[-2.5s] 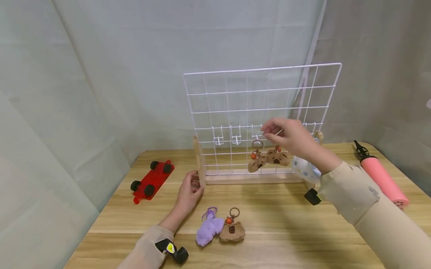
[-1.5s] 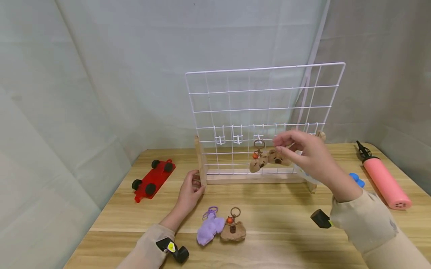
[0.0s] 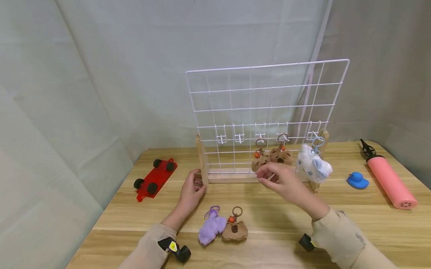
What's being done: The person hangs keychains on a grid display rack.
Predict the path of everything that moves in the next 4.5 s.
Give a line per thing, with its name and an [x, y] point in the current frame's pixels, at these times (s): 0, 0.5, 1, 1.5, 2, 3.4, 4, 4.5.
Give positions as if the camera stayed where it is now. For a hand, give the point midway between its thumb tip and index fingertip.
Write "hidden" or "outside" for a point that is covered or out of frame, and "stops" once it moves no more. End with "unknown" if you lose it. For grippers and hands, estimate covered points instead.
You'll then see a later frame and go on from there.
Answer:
right hand: [252, 179] [244, 185] [238, 193] [234, 197] [231, 205] [231, 213] stops

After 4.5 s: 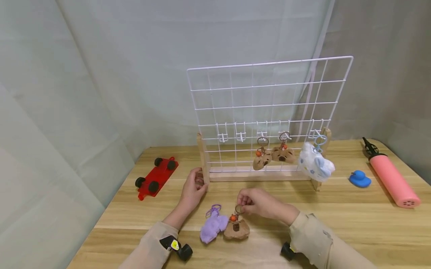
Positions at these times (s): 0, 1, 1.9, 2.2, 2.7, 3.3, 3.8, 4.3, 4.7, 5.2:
brown plush keychain with orange bead: [236, 228] [242, 201] [248, 177] [244, 167] [244, 159] stops
right hand: [234, 209] [237, 188] [242, 158] [239, 147] [237, 140] [235, 140] [236, 140] [239, 137] [239, 140] [237, 151]

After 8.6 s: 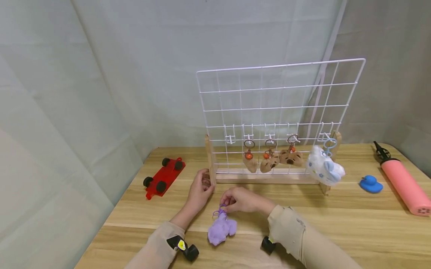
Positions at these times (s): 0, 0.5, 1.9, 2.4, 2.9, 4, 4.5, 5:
purple plush keychain: [222, 228] [221, 229] [223, 227] [228, 219] [237, 196] [234, 166] [234, 160] [234, 161]
right hand: [216, 210] [218, 211] [224, 204] [225, 198] [226, 181] [225, 146] [224, 141] [224, 141]

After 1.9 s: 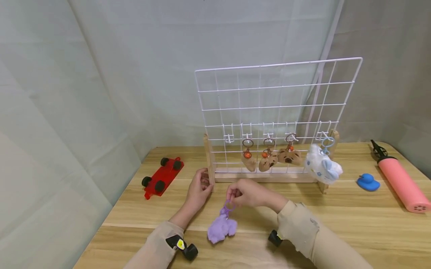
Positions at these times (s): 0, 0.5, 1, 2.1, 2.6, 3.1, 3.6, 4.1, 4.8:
purple plush keychain: [222, 226] [227, 218] [236, 195] [233, 166] [233, 159] stops
right hand: [223, 203] [224, 197] [225, 180] [224, 146] [223, 140] [222, 141] [222, 141] [221, 142] [223, 138]

